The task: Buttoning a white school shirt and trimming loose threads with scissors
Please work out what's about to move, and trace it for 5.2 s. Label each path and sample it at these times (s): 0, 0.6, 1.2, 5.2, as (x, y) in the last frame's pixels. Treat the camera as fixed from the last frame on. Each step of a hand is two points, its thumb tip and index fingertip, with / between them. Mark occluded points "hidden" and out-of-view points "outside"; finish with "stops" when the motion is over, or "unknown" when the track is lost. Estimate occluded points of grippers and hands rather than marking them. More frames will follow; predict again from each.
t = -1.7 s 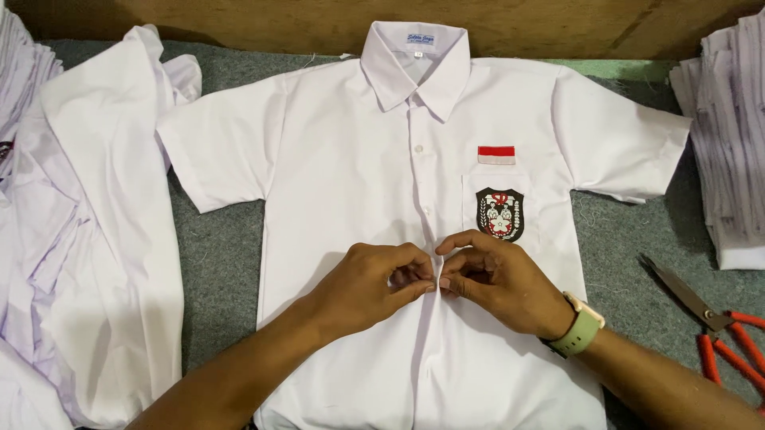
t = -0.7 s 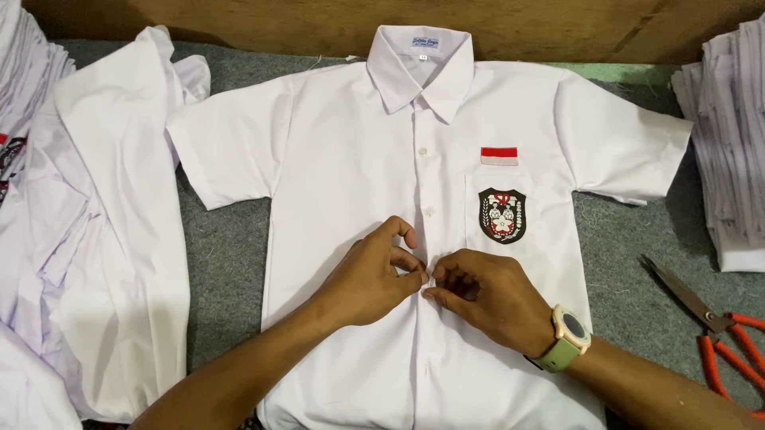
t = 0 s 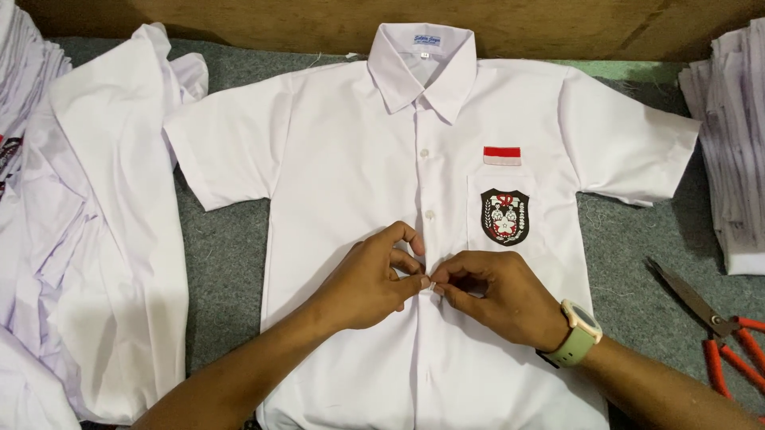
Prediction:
left hand: (421, 280)/(423, 258) (415, 280)/(414, 253) (418, 282)/(419, 257) outside/(104, 359)
right hand: (442, 292)/(435, 284) (440, 298)/(435, 283) (443, 288)/(434, 282) (581, 273)/(581, 255)

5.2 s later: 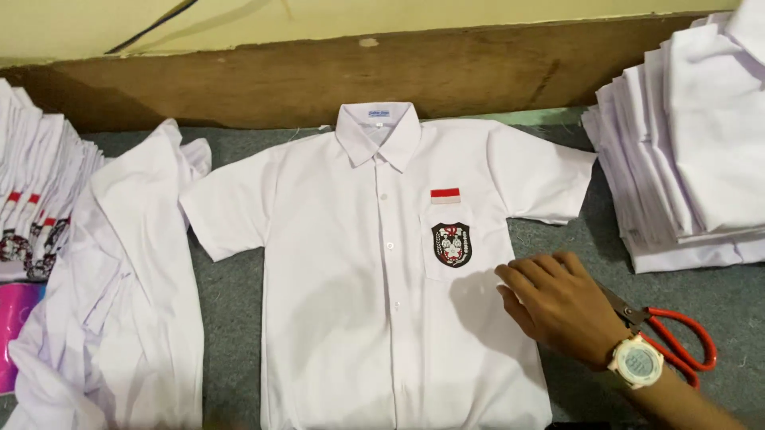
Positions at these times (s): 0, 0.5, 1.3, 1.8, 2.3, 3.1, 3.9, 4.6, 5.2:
white school shirt with pocket badge: (392, 265) (393, 264) (394, 231) (393, 230) (389, 227) (389, 248) (388, 239) stops
left hand: outside/(154, 375) (295, 163)/(278, 149) (256, 89)/(242, 87) (255, 106)/(237, 119) (327, 227)/(325, 205) outside/(408, 405) outside/(404, 422) (381, 353)/(387, 332) (393, 313)/(393, 305)
right hand: (501, 288)/(500, 274) (496, 136)/(504, 116) (527, 66)/(544, 63) (520, 92)/(551, 93) (482, 170)/(489, 142) (397, 360)/(395, 339) (405, 335)/(405, 310) (413, 315)/(415, 319) (411, 317)/(409, 314)

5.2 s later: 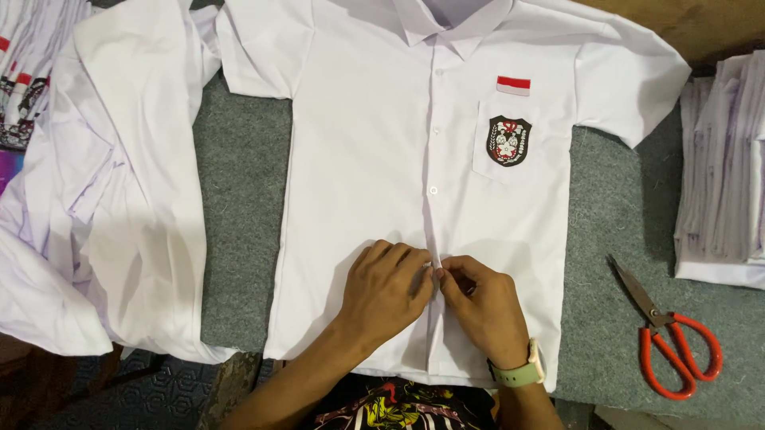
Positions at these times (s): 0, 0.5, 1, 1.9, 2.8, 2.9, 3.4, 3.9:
left hand: (427, 269)/(428, 261) (427, 269)/(429, 258) (428, 267)/(428, 262) (425, 262)/(426, 260) (424, 264)/(415, 250) (425, 264)/(414, 250) (422, 267)/(410, 242) (300, 253)/(265, 243)
right hand: (441, 274)/(437, 269) (439, 273)/(434, 263) (438, 271)/(433, 263) (431, 273)/(431, 264) (432, 277)/(434, 258) (433, 277)/(431, 260) (442, 276)/(432, 266) (562, 298)/(584, 288)

